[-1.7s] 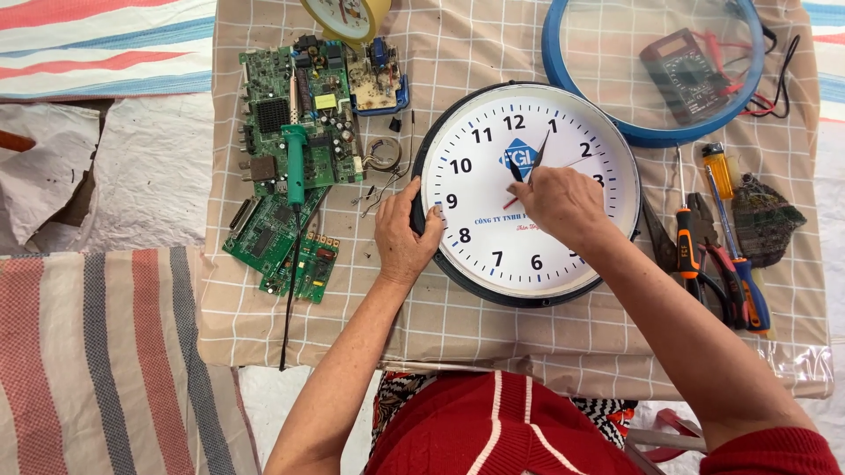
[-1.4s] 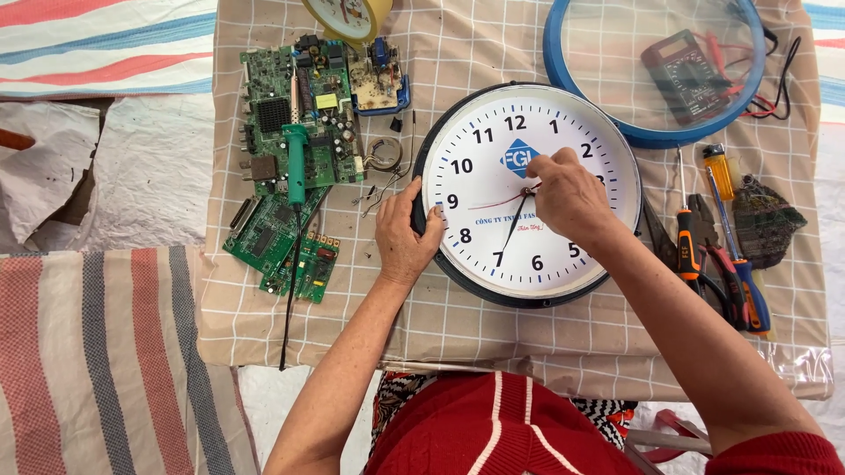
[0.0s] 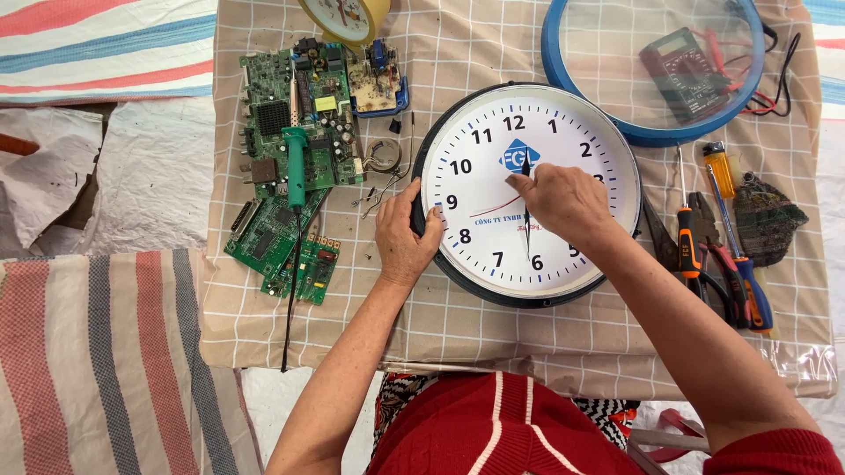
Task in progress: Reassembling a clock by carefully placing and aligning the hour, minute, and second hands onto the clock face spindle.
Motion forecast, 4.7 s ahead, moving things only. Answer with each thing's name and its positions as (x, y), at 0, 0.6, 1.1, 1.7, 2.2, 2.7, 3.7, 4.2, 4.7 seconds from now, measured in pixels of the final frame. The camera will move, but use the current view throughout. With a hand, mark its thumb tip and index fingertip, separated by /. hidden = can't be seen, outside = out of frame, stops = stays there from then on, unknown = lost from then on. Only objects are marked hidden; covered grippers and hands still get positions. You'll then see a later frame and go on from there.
short black hour hand: (526, 165) (502, 201) (509, 183) (518, 161) (508, 207) (532, 208) hidden hidden hidden
long black minute hand: (527, 227) (515, 157) (497, 180) (490, 196) (493, 201) (549, 230) (520, 197) (506, 181) (496, 204)
thin red second hand: (499, 207) (557, 176) (503, 206) (528, 193) (499, 197) (518, 189) (498, 206) (518, 183) (516, 190)
right hand: (519, 177)/(533, 193) (524, 177)/(539, 202) (527, 171)/(540, 197) (520, 170)/(540, 201) (535, 172)/(536, 185) (542, 187)/(537, 184) (534, 187)/(531, 184) (529, 190)/(528, 189) (534, 195)/(523, 189)

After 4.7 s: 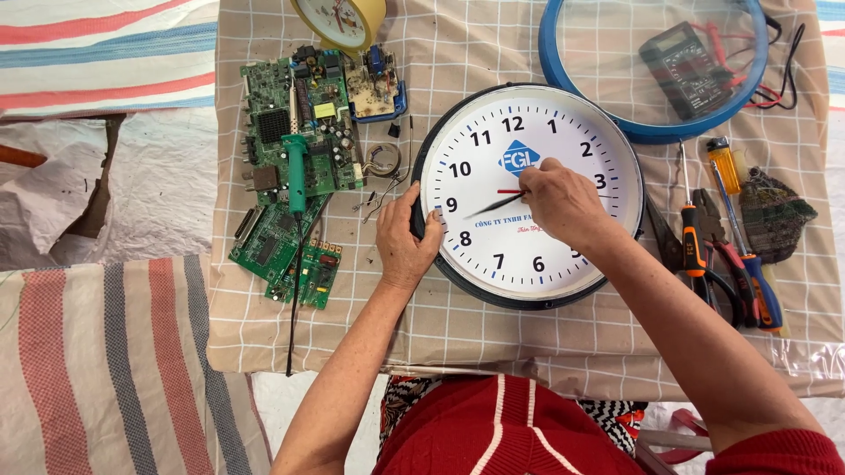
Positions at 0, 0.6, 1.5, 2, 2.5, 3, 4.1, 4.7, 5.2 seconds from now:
short black hour hand: hidden (522, 167) (505, 185) (507, 208) (511, 209) hidden hidden hidden hidden
long black minute hand: (495, 206) (519, 229) (503, 201) (493, 185) (503, 220) hidden (493, 192) (502, 220) (495, 205)
thin red second hand: (515, 191) (553, 164) (525, 177) (511, 191) (566, 159) (505, 211) (517, 181) (508, 195) (515, 195)
right hand: (533, 197)/(522, 190) (531, 180)/(536, 196) (529, 191)/(531, 196) (528, 195)/(530, 187) (535, 186)/(528, 187) (536, 191)/(519, 183) (530, 193)/(531, 196) (520, 189)/(533, 188) (530, 200)/(528, 191)

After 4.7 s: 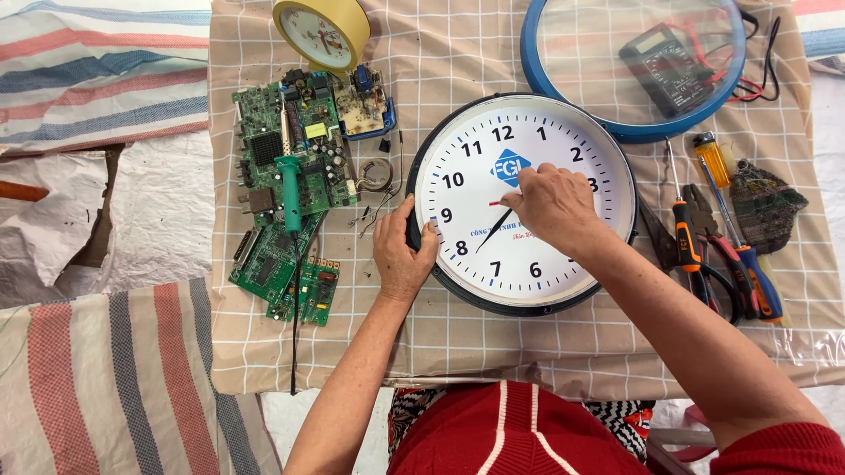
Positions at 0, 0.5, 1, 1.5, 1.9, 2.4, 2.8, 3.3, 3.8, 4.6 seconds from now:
short black hour hand: hidden hidden hidden hidden hidden (510, 222) (516, 221) (515, 220) (515, 220) (530, 204)
long black minute hand: (495, 228) (488, 213) (485, 218) (522, 162) (500, 179) (507, 235) (541, 196) (552, 198) (552, 198) (546, 180)
thin red second hand: (499, 203) (507, 203) (504, 206) (504, 229) (509, 187) (503, 201) (497, 201) (546, 196) (533, 196) (531, 184)
left hand: (430, 227)/(413, 200) (430, 227)/(413, 199) (429, 227)/(412, 199) (429, 228)/(412, 199) (430, 227)/(412, 199) (430, 227)/(412, 199) (428, 225)/(412, 197) (525, 199)/(535, 189) (521, 199)/(513, 195) (523, 199)/(513, 196)
right hand: (511, 196)/(524, 195) (522, 206)/(519, 198) (511, 192)/(532, 206) (528, 188)/(515, 187) (518, 196)/(519, 195) (512, 188)/(530, 204) (544, 203)/(540, 183) (547, 235)/(562, 185) (552, 235)/(566, 190) (558, 257)/(589, 151)

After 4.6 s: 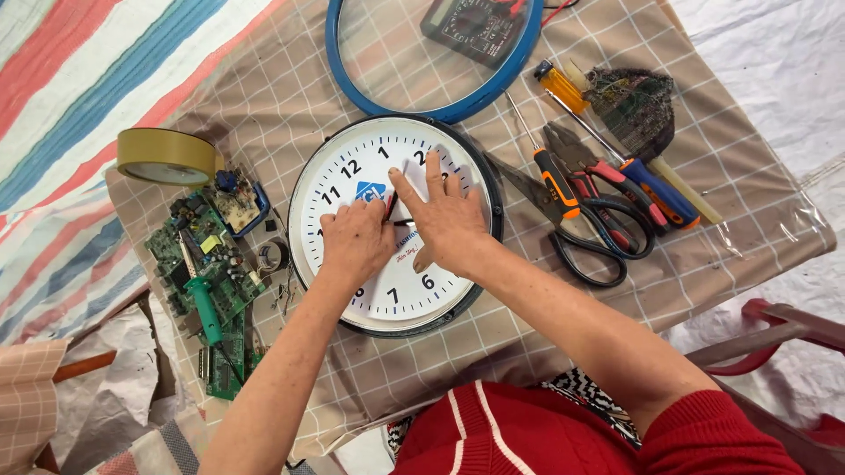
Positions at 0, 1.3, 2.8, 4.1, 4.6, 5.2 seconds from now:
short black hour hand: (404, 222) (404, 206) (395, 198) (388, 199) (386, 202) (378, 205)
long black minute hand: (393, 202) (389, 268) (405, 247) (408, 214) stops
thin red second hand: (389, 207) (381, 183) (404, 223) (397, 207) stops
right hand: (420, 274)/(397, 168) (420, 274)/(423, 180) (426, 271)/(425, 183) (434, 278)/(419, 194) stops

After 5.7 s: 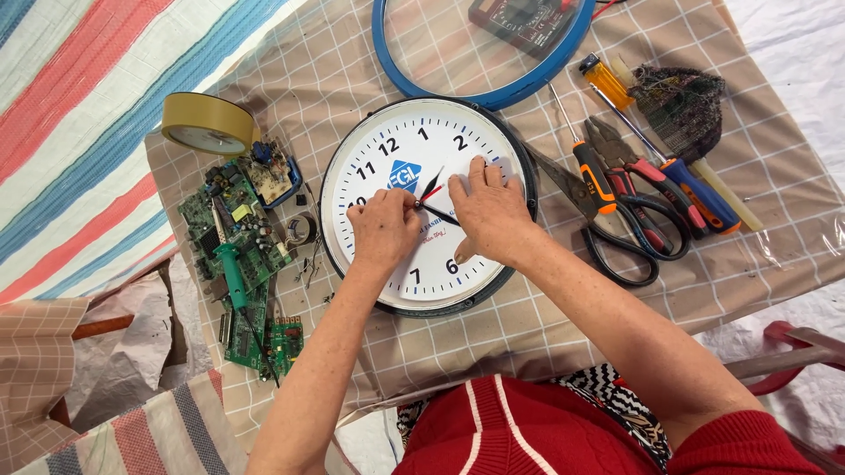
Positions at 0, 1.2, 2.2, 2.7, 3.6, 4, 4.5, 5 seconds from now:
short black hour hand: (430, 185) (427, 182) (429, 207) (430, 220) stops
long black minute hand: (444, 216) (441, 198) hidden hidden (345, 339) (336, 333) (330, 342) (338, 353)
thin red second hand: (430, 194) (431, 195) (389, 208) (361, 172) (313, 299) (319, 284) (322, 293) (299, 308)
left hand: (412, 215)/(411, 206) (419, 202)/(413, 201) (432, 247)/(414, 223) (430, 250)/(415, 222) (351, 352)/(343, 339) (341, 323)/(331, 316) (326, 271)/(324, 266) (299, 341)/(299, 333)
right hand: (459, 263)/(454, 179) (458, 263)/(455, 179) (417, 207)/(427, 207) (386, 184)/(389, 183) (325, 304)/(336, 296) (332, 291)/(340, 285) (337, 299)/(343, 293) (332, 320)/(341, 313)

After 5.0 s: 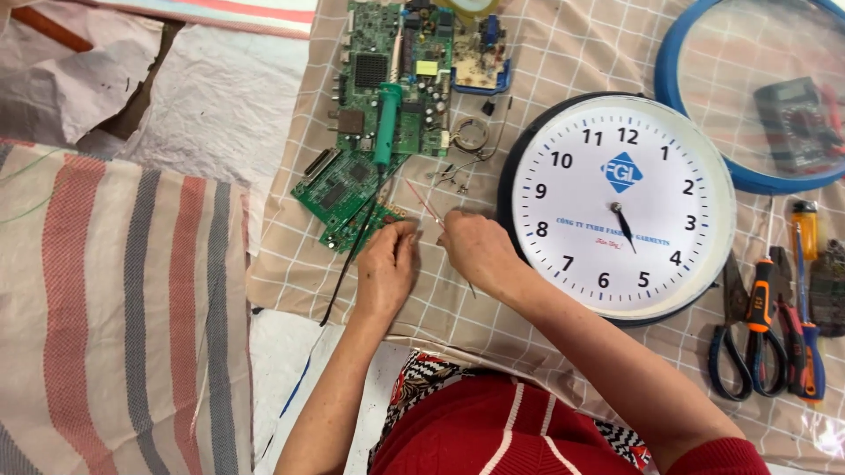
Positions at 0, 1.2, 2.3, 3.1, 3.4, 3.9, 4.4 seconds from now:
short black hour hand: (623, 226) (619, 220) (612, 215) (508, 249) (466, 262) hidden hidden
long black minute hand: (466, 280) (514, 254) (514, 254) (514, 254) (514, 254) (514, 254) hidden
thin red second hand: (425, 203) (428, 228) (428, 228) hidden hidden hidden hidden
left hand: (410, 236)/(415, 228) (576, 222)/(580, 214) (612, 205)/(616, 193) (488, 233)/(494, 229) (455, 248)/(454, 244) (501, 213)/(487, 199) (535, 216)/(512, 185)
right hand: (446, 238)/(454, 238) (634, 219)/(634, 208) (634, 215)/(634, 217) (493, 251)/(492, 242) (612, 221)/(608, 216) (700, 245)/(740, 231) (716, 252)/(728, 243)

